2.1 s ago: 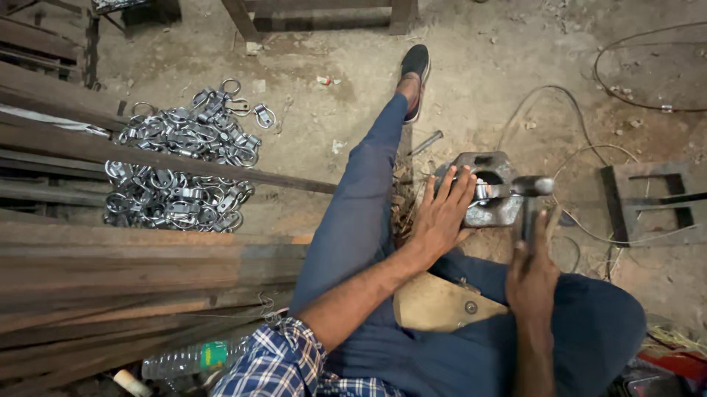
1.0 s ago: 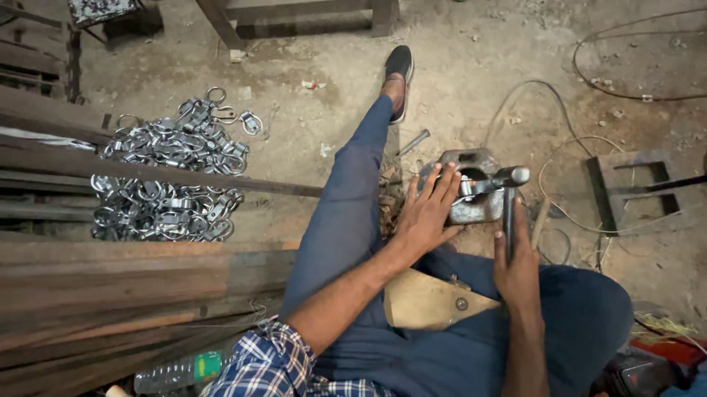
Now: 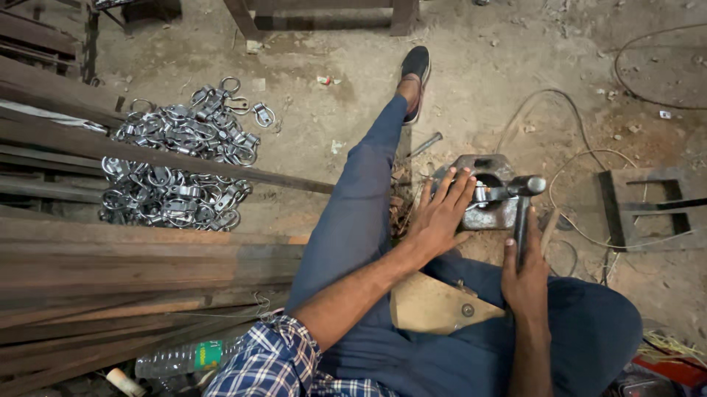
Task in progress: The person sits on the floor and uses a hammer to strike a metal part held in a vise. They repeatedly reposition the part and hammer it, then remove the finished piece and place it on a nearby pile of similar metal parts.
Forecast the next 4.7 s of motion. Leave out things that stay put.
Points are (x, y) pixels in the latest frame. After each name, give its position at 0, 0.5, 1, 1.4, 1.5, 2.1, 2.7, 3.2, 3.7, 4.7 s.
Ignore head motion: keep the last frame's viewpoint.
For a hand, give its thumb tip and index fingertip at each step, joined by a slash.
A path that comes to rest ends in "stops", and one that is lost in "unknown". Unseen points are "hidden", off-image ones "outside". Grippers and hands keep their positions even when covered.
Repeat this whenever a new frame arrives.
left hand: (466, 237)/(473, 178) (465, 238)/(473, 179) (466, 239)/(473, 179) (467, 239)/(472, 179) (467, 239)/(472, 179) (466, 239)/(473, 180) (466, 239)/(473, 179) (465, 240)/(472, 180) (465, 241)/(472, 181) (476, 236)/(466, 197)

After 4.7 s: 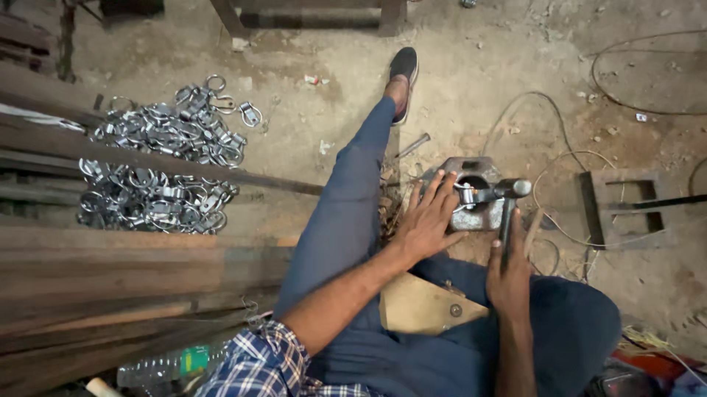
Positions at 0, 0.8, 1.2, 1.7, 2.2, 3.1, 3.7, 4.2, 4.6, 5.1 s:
ball-peen hammer: (508, 213) (503, 207) (494, 214) (466, 207) (477, 212) (498, 206) (507, 200) (459, 206) (488, 193) (458, 207)
steel ring with folded strap: (464, 196) (457, 181) (432, 176) (422, 171) (427, 174) (427, 172) (420, 172) (422, 173) stops
left hand: (464, 236)/(454, 198) (435, 182)/(424, 180) (406, 169)/(416, 174) (407, 170)/(403, 168) (431, 176)/(422, 168) (429, 175)/(416, 167) (423, 176)/(414, 168) (423, 178)/(413, 171) (430, 179)/(421, 169) (432, 178)/(424, 172)
right hand: (498, 241)/(519, 211) (493, 236)/(513, 209) (482, 244)/(502, 215) (459, 239)/(473, 202) (469, 245)/(486, 212) (476, 239)/(502, 209) (483, 241)/(513, 207) (457, 244)/(470, 208) (478, 231)/(495, 202) (449, 247)/(467, 207)

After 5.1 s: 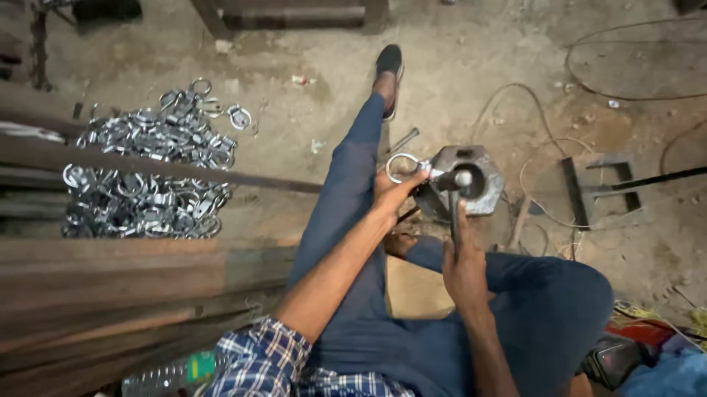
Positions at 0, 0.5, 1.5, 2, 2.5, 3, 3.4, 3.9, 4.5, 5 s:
left hand: (426, 175)/(418, 170) (424, 175)/(415, 172) (419, 168)/(407, 163) stops

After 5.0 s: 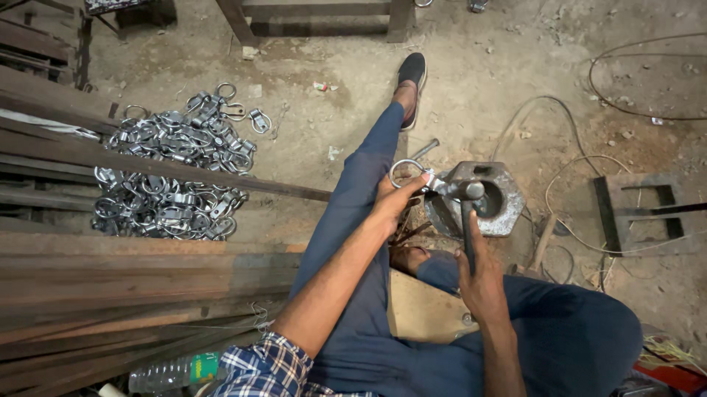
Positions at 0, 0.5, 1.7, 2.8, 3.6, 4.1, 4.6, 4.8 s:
ball-peen hammer: (466, 214) (465, 215) (466, 214) (483, 218) (472, 207) (490, 206) (482, 209) (485, 209)
left hand: (426, 179)/(420, 176) (426, 178)/(420, 177) (429, 179)/(422, 157) (424, 178)/(424, 170) stops
right hand: (457, 253)/(475, 211) (457, 254)/(474, 212) (457, 254)/(475, 211) (479, 250)/(488, 221) (471, 243)/(481, 210) (481, 239)/(494, 209) (478, 241)/(490, 209) (484, 243)/(496, 211)

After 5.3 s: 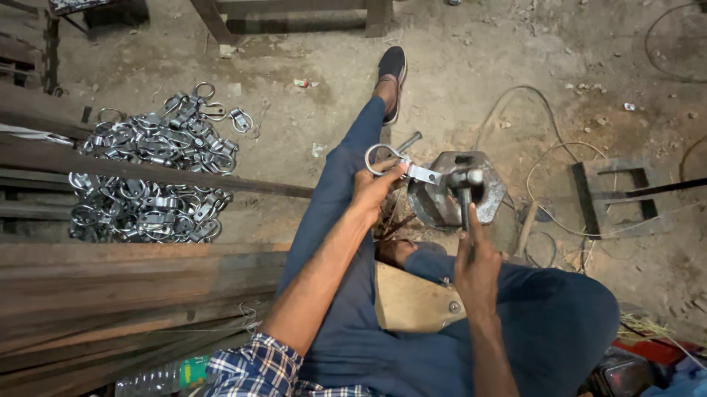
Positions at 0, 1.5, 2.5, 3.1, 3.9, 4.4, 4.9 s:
ball-peen hammer: (464, 201) (462, 197) (449, 205) (456, 196) stops
steel ring with folded strap: (401, 167) (404, 162) (414, 159) stops
left hand: (404, 167)/(406, 162) (406, 165)/(408, 157) (418, 165)/(407, 156) (420, 166)/(410, 157) (410, 160)/(409, 164) stops
right hand: (465, 235)/(474, 203) (462, 241)/(473, 202) (453, 240)/(458, 208) (453, 229)/(462, 195) stops

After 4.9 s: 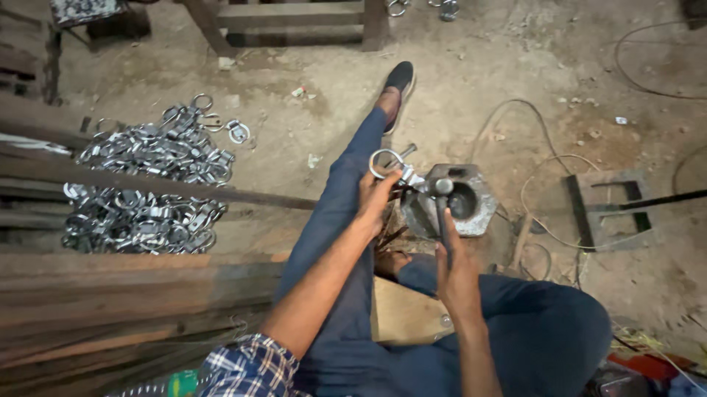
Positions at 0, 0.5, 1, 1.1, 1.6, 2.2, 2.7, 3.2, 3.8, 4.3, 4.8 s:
ball-peen hammer: (442, 210) (443, 210) (443, 211) (442, 210) (442, 210) (442, 212) (443, 211) (443, 212) (444, 213) (454, 218) (442, 219)
left hand: (398, 174)/(396, 175) (400, 173)/(397, 175) (400, 174)/(398, 171) (400, 174)/(398, 170) (401, 175)/(401, 164) (403, 176)/(403, 167) (403, 175)/(403, 167) (402, 175)/(403, 167) (412, 186)/(415, 164) (408, 174)/(399, 174) (394, 170)/(400, 171)
right hand: (438, 245)/(448, 211) (439, 245)/(449, 210) (439, 244)/(450, 209) (438, 244)/(449, 209) (437, 245)/(448, 209) (438, 246)/(447, 211) (438, 246)/(450, 211) (438, 244)/(450, 210) (441, 246)/(452, 214) (448, 252)/(460, 221) (441, 252)/(449, 223)

